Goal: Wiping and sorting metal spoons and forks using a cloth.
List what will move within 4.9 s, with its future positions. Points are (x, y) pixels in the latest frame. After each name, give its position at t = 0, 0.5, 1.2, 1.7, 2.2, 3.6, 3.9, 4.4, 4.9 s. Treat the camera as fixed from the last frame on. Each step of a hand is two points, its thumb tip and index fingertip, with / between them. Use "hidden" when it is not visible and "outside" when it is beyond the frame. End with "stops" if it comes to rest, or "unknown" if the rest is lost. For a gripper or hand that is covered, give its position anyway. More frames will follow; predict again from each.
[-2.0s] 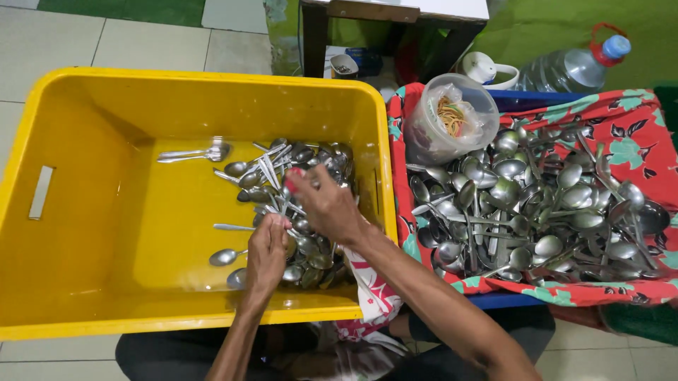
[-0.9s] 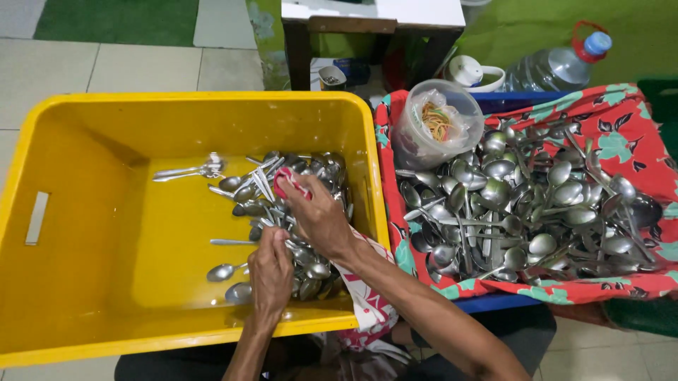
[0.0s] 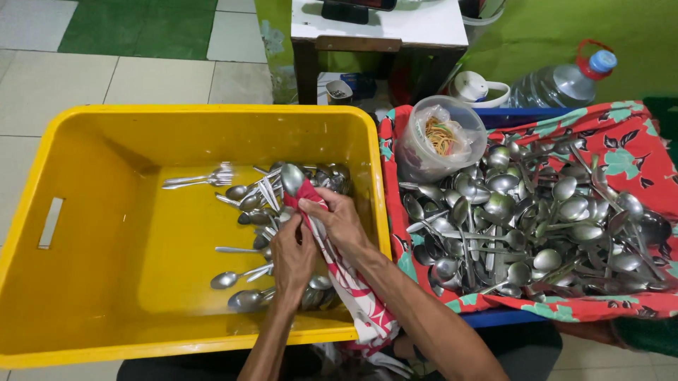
red and white patterned cloth: (344, 275) (362, 290) (349, 288) (343, 282) (354, 288) (348, 277) (346, 282) (345, 292) (355, 267)
metal spoon: (297, 201) (336, 184) (267, 215) (252, 209) (217, 202) (301, 222) (304, 226) (271, 224) (275, 222)
left hand: (304, 226)/(311, 229) (346, 236)/(338, 212) (267, 191)/(295, 188) (264, 195)/(292, 198) (228, 205)/(230, 203) (308, 232)/(315, 231) (272, 216)/(260, 214) (245, 188)/(270, 185) (255, 200)/(278, 194)
right hand: (298, 203)/(299, 189) (338, 178)/(331, 177) (281, 223)/(277, 228) (279, 230)/(270, 233) (296, 206)/(293, 203) (312, 192)/(300, 184) (296, 213)/(291, 214) (290, 245)/(297, 258) (288, 234)/(282, 215)

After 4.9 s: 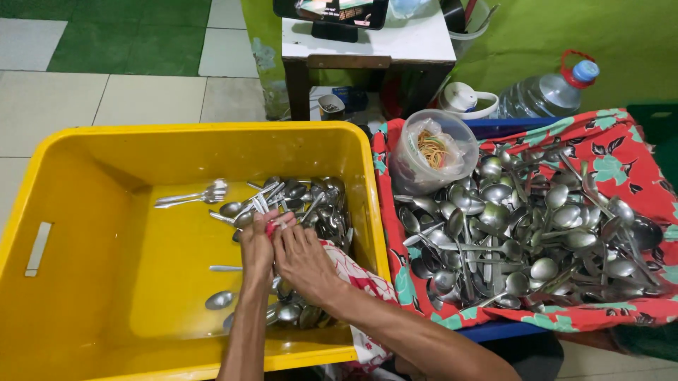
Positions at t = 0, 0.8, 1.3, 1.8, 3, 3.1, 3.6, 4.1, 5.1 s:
red and white patterned cloth: (355, 280) (338, 306) (354, 315) (363, 310) (361, 310) (362, 311) (364, 291) (356, 303) (360, 299)
metal spoon: (274, 238) (279, 233) (295, 198) (342, 180) (295, 241) (298, 241) (264, 273) (290, 251) hidden
left hand: (254, 216)/(276, 210) (264, 204)/(291, 218) (277, 202)/(315, 200) (330, 280)/(328, 263) (295, 257)/(306, 268) (297, 258)/(310, 255) (270, 272)/(273, 263) (289, 273)/(295, 262) (261, 217)/(281, 205)
right hand: (287, 250)/(281, 230) (283, 252)/(288, 272) (300, 228)/(298, 232) (335, 200)/(324, 208) (303, 224)/(301, 216) (309, 217)/(306, 206) (277, 261)/(266, 249) (305, 211)/(298, 203) (277, 259)/(266, 248)

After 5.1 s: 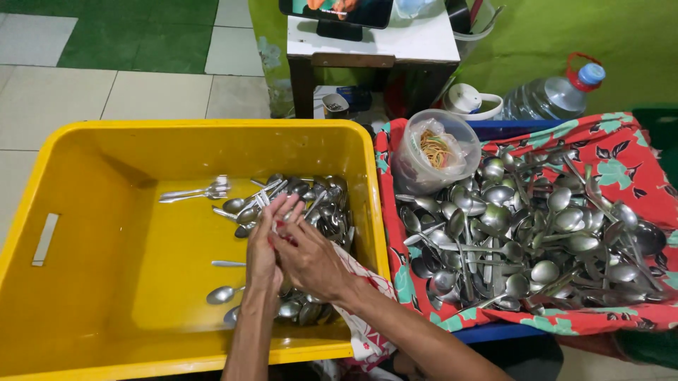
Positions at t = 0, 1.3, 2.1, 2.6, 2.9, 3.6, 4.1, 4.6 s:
red and white patterned cloth: (360, 291) (363, 306) (361, 295) (356, 290) (359, 301) (381, 251) (357, 262) (359, 291)
large metal serving spoon: hidden hidden hidden (333, 184) (317, 177) (240, 190) (300, 205) (309, 208)
left hand: (263, 208)/(284, 197) (295, 164)/(298, 161) (321, 200)/(324, 195) (333, 201)/(330, 199) (321, 184)/(316, 177) (233, 186)/(233, 180) (293, 195)/(300, 192) (304, 201)/(306, 198)
right hand: (278, 249)/(268, 239) (295, 286)/(301, 286) (300, 289)/(299, 289) (299, 292)/(301, 288) (298, 291)/(297, 291) (403, 180)/(390, 163) (361, 209)/(349, 191) (323, 228)/(318, 222)

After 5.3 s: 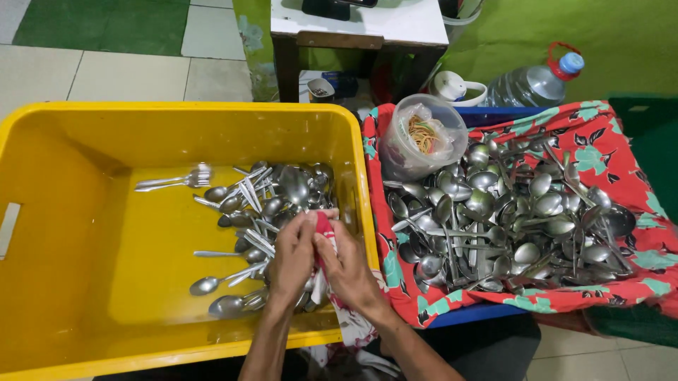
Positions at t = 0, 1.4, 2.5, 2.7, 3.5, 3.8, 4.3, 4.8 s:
red and white patterned cloth: (347, 291) (355, 296) (344, 281) (356, 287) (339, 291) (326, 271) (333, 286) (340, 290)
large metal serving spoon: (300, 206) (287, 231) (320, 229) (331, 214) (267, 215) (223, 204) (262, 212) (280, 187)
left hand: (312, 219)/(333, 213) (287, 245)/(302, 241) (288, 228)/(286, 213) (313, 251)/(333, 233) (259, 181)/(278, 192) (222, 181)/(248, 184) (255, 181)/(278, 187) (218, 180)/(249, 168)
right hand: (320, 239)/(316, 229) (288, 225)/(284, 216) (313, 199)/(309, 203) (331, 185)/(328, 193) (282, 241)/(275, 249) (307, 203)/(284, 208) (281, 232)/(284, 246) (301, 219)/(293, 234)

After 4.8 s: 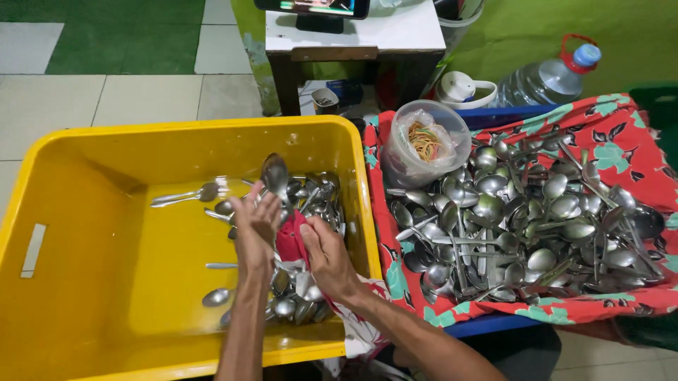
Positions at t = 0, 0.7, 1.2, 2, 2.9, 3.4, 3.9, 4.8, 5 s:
red and white patterned cloth: (344, 302) (349, 298) (352, 310) (361, 303) (345, 278) (407, 347) (407, 360) (387, 325) (411, 323)
large metal serving spoon: (284, 201) (310, 177) (241, 211) (279, 238) (308, 260) hidden hidden hidden hidden
left hand: (224, 197)/(257, 182) (341, 309)/(345, 280) (244, 206)/(268, 203) (276, 250)/(287, 248) (323, 269)/(321, 261) (395, 296)/(401, 284) unknown
right hand: (304, 231)/(298, 246) (322, 204)/(318, 209) (291, 245)/(291, 245) (307, 216)/(304, 206) (315, 226)/(307, 209) (417, 312)/(381, 298) (468, 305)/(448, 287) (408, 330)/(399, 281) (433, 338)/(400, 259)

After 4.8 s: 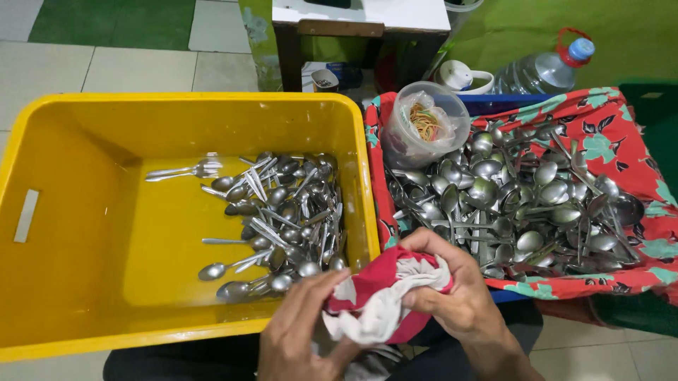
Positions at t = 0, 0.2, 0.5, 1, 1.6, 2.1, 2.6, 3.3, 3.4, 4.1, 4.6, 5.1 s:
red and white patterned cloth: (390, 296) (412, 296) (413, 297) (502, 199) (358, 245) (367, 246) (374, 251) (360, 265) (358, 263) (363, 271) (354, 263) (357, 261)
metal spoon: hidden hidden hidden hidden hidden hidden (323, 217) (278, 201) (275, 202) (280, 215) (299, 214) (277, 201)
left hand: (362, 323)/(347, 280) (373, 326)/(378, 301) (384, 322)/(387, 297) (431, 370)/(422, 332) (458, 327)/(450, 333) (317, 218)/(322, 215) (309, 242)/(310, 247) (266, 225)/(278, 237) (266, 227)/(278, 235) (279, 227)/(284, 241) (284, 232)/(289, 245) (268, 228)/(278, 231)
right hand: (409, 301)/(402, 255) (435, 306)/(402, 236) (436, 277)/(400, 246) (505, 197)/(492, 144) (336, 169)/(338, 160) (348, 168)/(353, 167) (348, 169)/(352, 166) (325, 187)/(321, 170) (326, 181)/(325, 166) (297, 194)/(288, 187) (321, 177)/(315, 169) (320, 180)/(322, 166)

